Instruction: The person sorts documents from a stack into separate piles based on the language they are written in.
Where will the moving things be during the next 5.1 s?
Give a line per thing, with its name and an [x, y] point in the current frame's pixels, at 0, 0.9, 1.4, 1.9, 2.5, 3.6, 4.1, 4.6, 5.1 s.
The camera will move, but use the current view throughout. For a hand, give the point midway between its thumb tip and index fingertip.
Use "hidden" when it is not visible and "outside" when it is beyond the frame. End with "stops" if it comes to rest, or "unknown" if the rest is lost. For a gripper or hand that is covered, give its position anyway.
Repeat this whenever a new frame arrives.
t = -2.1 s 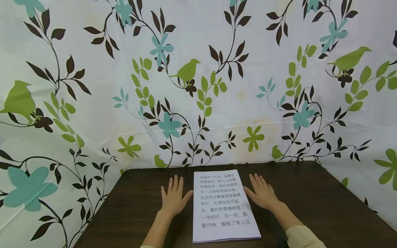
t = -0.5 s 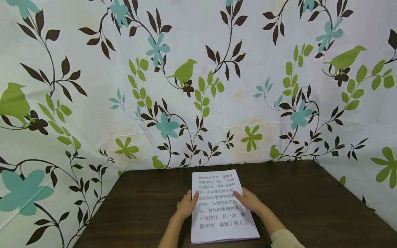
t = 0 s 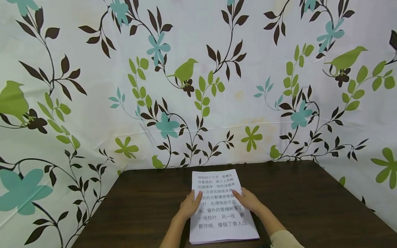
white sheet with Chinese text: [218, 203] [218, 203] [218, 203] [218, 203] [220, 202] [213, 191] [196, 183] [175, 185] [158, 190]
left hand: [195, 194] [190, 202] [190, 203] [189, 205] [190, 203] [183, 191] [165, 184] [143, 185] [124, 191]
right hand: [234, 192] [242, 198] [241, 201] [243, 201] [245, 198] [238, 184] [222, 174] [201, 176] [183, 180]

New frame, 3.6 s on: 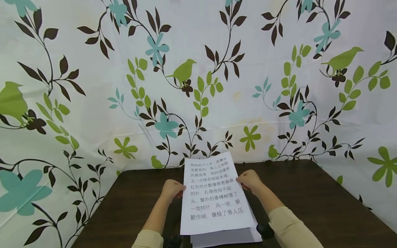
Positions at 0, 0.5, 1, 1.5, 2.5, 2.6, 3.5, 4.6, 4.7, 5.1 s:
white sheet with Chinese text: [212, 191] [195, 183] [174, 185] [157, 190] [151, 202] [151, 204] [155, 210] stops
left hand: [182, 191] [164, 184] [142, 185] [124, 191] [118, 199] [119, 200] [123, 205] [123, 204] [124, 204] [133, 195]
right hand: [237, 184] [221, 174] [200, 175] [182, 180] [174, 196] [174, 198] [177, 206] [176, 202] [177, 202] [193, 188]

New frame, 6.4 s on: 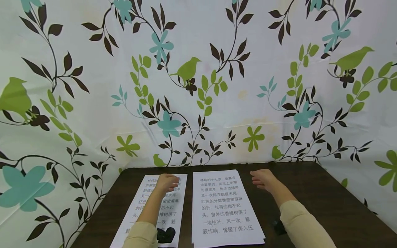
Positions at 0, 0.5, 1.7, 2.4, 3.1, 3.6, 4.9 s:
white sheet with Chinese text: [221, 205] [221, 205] [221, 205] [222, 203] [222, 203] [223, 204] [210, 189]
left hand: [175, 181] [186, 192] [191, 195] [192, 193] [195, 198] [195, 199] [180, 185]
right hand: [253, 176] [254, 186] [247, 193] [245, 191] [244, 194] [248, 201] [234, 179]

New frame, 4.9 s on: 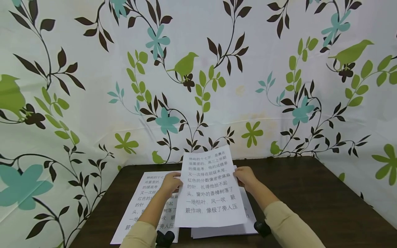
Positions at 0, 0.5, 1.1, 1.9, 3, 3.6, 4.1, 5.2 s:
white sheet with Chinese text: [208, 185] [198, 180] [182, 177] [161, 178] [154, 191] [155, 198] [155, 202] [157, 204]
left hand: [179, 181] [168, 178] [152, 173] [128, 175] [122, 185] [123, 191] [123, 195] [123, 191]
right hand: [232, 175] [222, 171] [206, 168] [186, 172] [178, 185] [177, 192] [176, 197] [180, 195]

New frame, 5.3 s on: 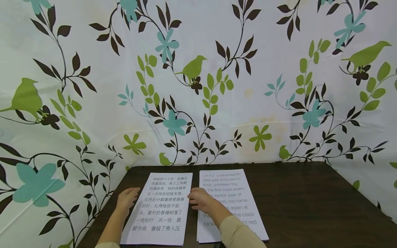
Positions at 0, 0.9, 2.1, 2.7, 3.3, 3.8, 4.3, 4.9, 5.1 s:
left hand: [131, 191] [146, 180] [178, 180] [190, 186] [194, 195] [197, 196] [198, 196] [197, 194] [199, 197]
right hand: [187, 197] [199, 188] [227, 176] [245, 178] [254, 192] stops

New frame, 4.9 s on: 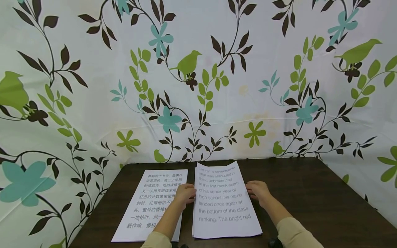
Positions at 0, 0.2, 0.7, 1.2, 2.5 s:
left hand: [193, 191] [194, 194] [195, 199] [195, 200] [196, 191]
right hand: [247, 187] [246, 189] [245, 197] [245, 196] [248, 186]

